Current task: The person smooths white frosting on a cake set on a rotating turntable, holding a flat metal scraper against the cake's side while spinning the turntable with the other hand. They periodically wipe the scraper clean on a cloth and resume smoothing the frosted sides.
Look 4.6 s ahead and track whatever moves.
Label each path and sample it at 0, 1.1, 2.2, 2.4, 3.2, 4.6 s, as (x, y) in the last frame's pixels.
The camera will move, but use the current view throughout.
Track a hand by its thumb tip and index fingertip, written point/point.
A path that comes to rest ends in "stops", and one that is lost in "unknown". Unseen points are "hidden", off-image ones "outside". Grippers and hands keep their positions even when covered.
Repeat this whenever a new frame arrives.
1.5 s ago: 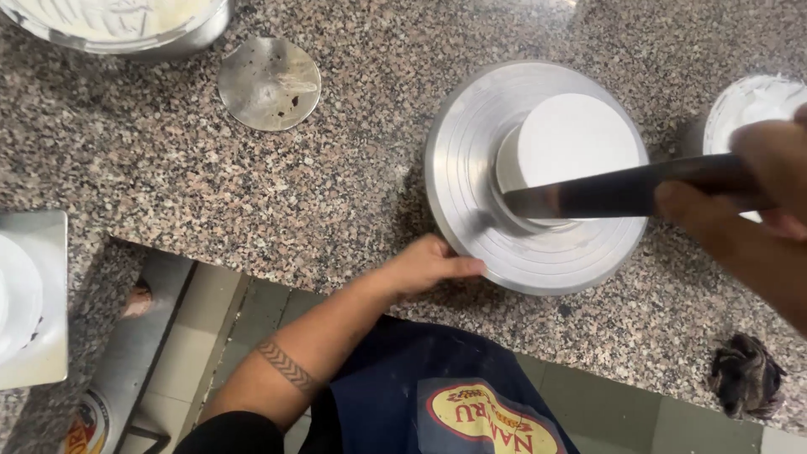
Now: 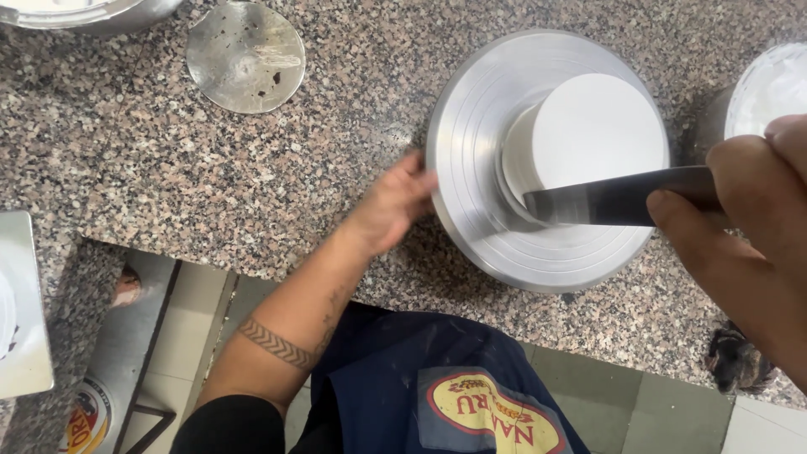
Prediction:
long metal icing spatula with black handle: (649, 198) (652, 202) (650, 207) (650, 206) (649, 211) (654, 217)
left hand: (434, 178)/(449, 165) (435, 191)/(445, 192) (440, 216)/(457, 196) (434, 191)/(449, 175) (445, 209)/(462, 184) (431, 185)/(438, 187)
right hand: (701, 255)/(680, 200) (691, 241)/(693, 202) (685, 240)/(701, 206) (682, 234)/(713, 197) (697, 270)/(686, 213) (723, 283)/(676, 220)

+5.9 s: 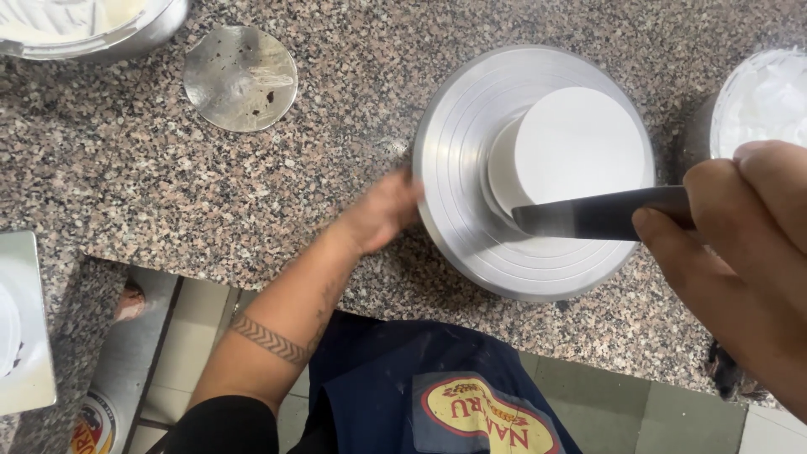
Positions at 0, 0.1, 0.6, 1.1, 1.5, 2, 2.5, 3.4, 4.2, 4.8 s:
long metal icing spatula with black handle: (630, 214) (631, 215) (629, 217) (629, 223) (629, 226) (639, 241) outside (683, 382) (656, 332) (644, 335)
round metal turntable with white frosted cake: (533, 173) (534, 173) (531, 176) (531, 180) (531, 183) (531, 182) (549, 181) (556, 192) stops
left hand: (420, 178)/(439, 165) (437, 230)/(457, 194) (432, 231)/(450, 203) (411, 180)/(436, 178) (418, 190)/(438, 171) (394, 163)/(427, 154) (489, 254)/(498, 257) (483, 348)/(494, 338) (635, 381)/(654, 352) (640, 384)/(658, 369)
right hand: (701, 268)/(661, 222) (703, 264)/(664, 218) (711, 268)/(665, 223) (702, 275)/(663, 227) (705, 276)/(662, 229) (726, 278)/(686, 232) outside/(795, 337) (686, 355)/(699, 329) (654, 394)/(662, 338) (639, 387)/(652, 336)

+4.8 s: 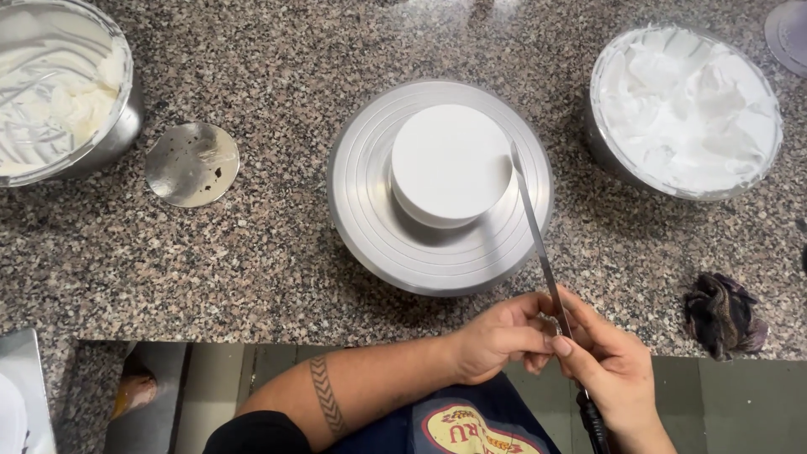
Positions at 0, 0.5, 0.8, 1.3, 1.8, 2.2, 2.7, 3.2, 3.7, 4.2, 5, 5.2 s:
long metal icing spatula with black handle: (555, 293) (550, 288) (547, 288) (538, 284) (523, 281) (515, 279) (508, 279) (507, 280) (492, 282) (706, 257) (660, 287) (633, 283)
left hand: (550, 338)/(567, 320) (547, 336)/(563, 318) (547, 336)/(561, 318) (537, 330)/(551, 311) (524, 327)/(536, 307) (512, 325)/(530, 306) (511, 329)/(528, 307) (507, 328)/(527, 307) (497, 327)/(510, 311) (403, 281)/(407, 297) (325, 189)/(337, 181) (345, 161)/(348, 146)
right hand: (560, 343)/(564, 291) (557, 340)/(561, 289) (553, 339)/(558, 288) (544, 335)/(548, 283) (529, 330)/(532, 277) (521, 330)/(523, 275) (517, 332)/(515, 276) (516, 333)/(515, 278) (504, 336)/(499, 279) (705, 258)/(709, 231) (647, 316)/(650, 288) (622, 310)/(617, 303)

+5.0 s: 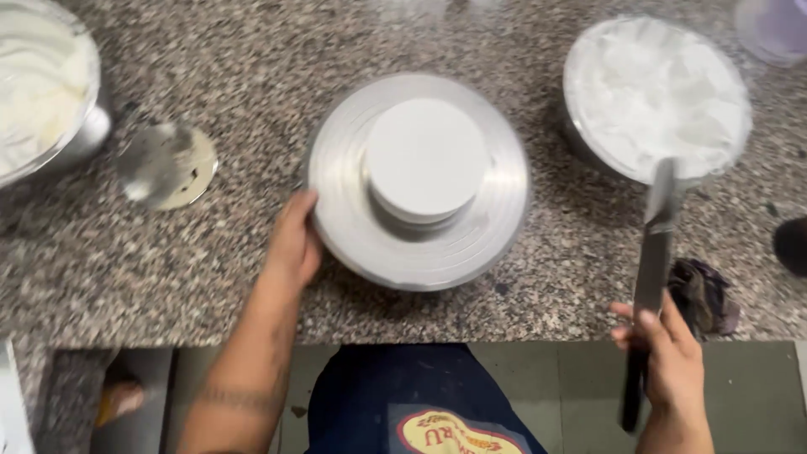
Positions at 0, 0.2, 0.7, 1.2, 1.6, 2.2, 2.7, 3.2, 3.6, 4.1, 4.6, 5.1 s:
long metal icing spatula with black handle: (651, 284) (624, 280) (633, 284) (621, 247) (606, 233) (553, 276) (549, 283) (570, 254) (579, 255) (540, 272) (520, 284) (514, 282)
left hand: (310, 193)/(323, 185) (330, 164)/(334, 148) (326, 246)/(327, 239) (487, 369)/(502, 350) (512, 395)/(539, 380) (477, 341)/(477, 343) (451, 310)/(466, 333) (489, 374)/(488, 366) (495, 371)/(515, 350) (531, 385)/(570, 389) (527, 407)/(550, 397) (517, 398)/(539, 391)
right hand: (638, 313)/(641, 285) (613, 307)/(609, 300) (594, 326)/(597, 324) (602, 295)/(596, 283) (591, 304)/(583, 269) (542, 334)/(560, 274) (545, 328)/(555, 277) (574, 287)/(563, 237) (592, 277)/(571, 238) (573, 292)/(516, 265) (562, 302)/(496, 280) (553, 299)/(486, 278)

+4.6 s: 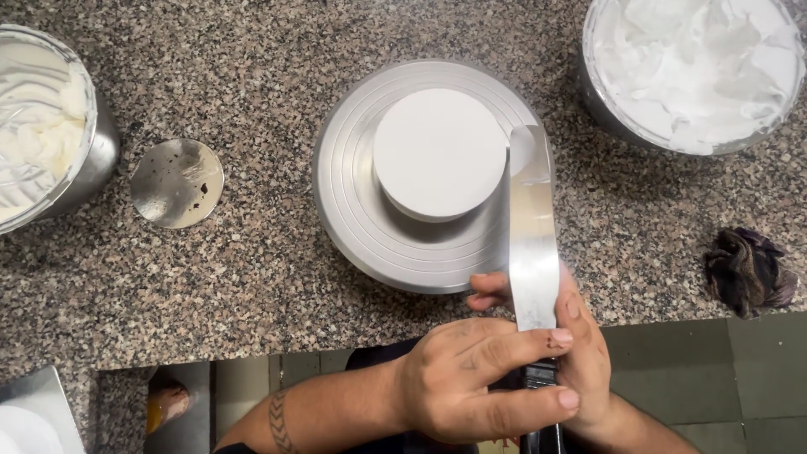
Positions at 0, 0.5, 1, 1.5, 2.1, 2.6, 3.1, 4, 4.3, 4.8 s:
long metal icing spatula with black handle: (533, 271) (527, 270) (524, 271) (587, 222) (721, 260) (651, 224) (545, 171) (420, 224) stops
round metal turntable with white frosted cake: (430, 175) (430, 175) (430, 175) (430, 175) (426, 197) (416, 199) (407, 191) (404, 198) stops
left hand: (549, 406)/(571, 396) (536, 397)/(558, 390) (534, 391)/(556, 389) (526, 370)/(555, 357) (411, 315)/(434, 290) (390, 312)/(431, 293) (395, 296)/(415, 278) (366, 279)/(388, 260) (331, 249)/(361, 238) (339, 257)/(361, 230)
right hand: (580, 288)/(509, 269) (569, 287)/(497, 268) (566, 287)/(497, 268) (591, 257)/(571, 232) (711, 300)/(706, 300) unknown

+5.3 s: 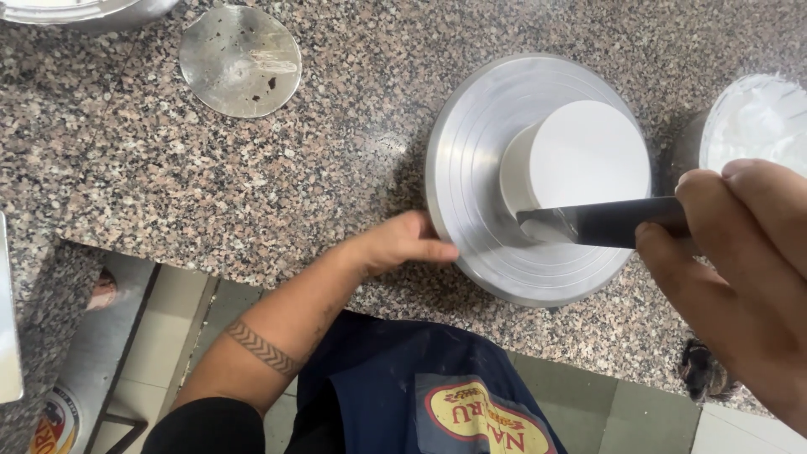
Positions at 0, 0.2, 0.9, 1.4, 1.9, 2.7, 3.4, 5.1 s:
long metal icing spatula with black handle: (628, 223) (628, 224) (630, 224) (628, 225) (628, 224) (630, 226) (631, 229) (650, 291)
left hand: (448, 237)/(462, 210) (431, 200)/(445, 197) (447, 248)/(462, 227) (435, 221)/(449, 208) (423, 179)/(441, 179) (422, 185)/(438, 183) (440, 244)/(456, 221) (418, 165)/(450, 161)
right hand: (695, 268)/(667, 229) (693, 272)/(669, 232) (698, 280)/(669, 232) (699, 282)/(671, 235) (696, 281)/(670, 236) (705, 279)/(673, 233) (701, 285)/(671, 235) (716, 316)/(707, 278)

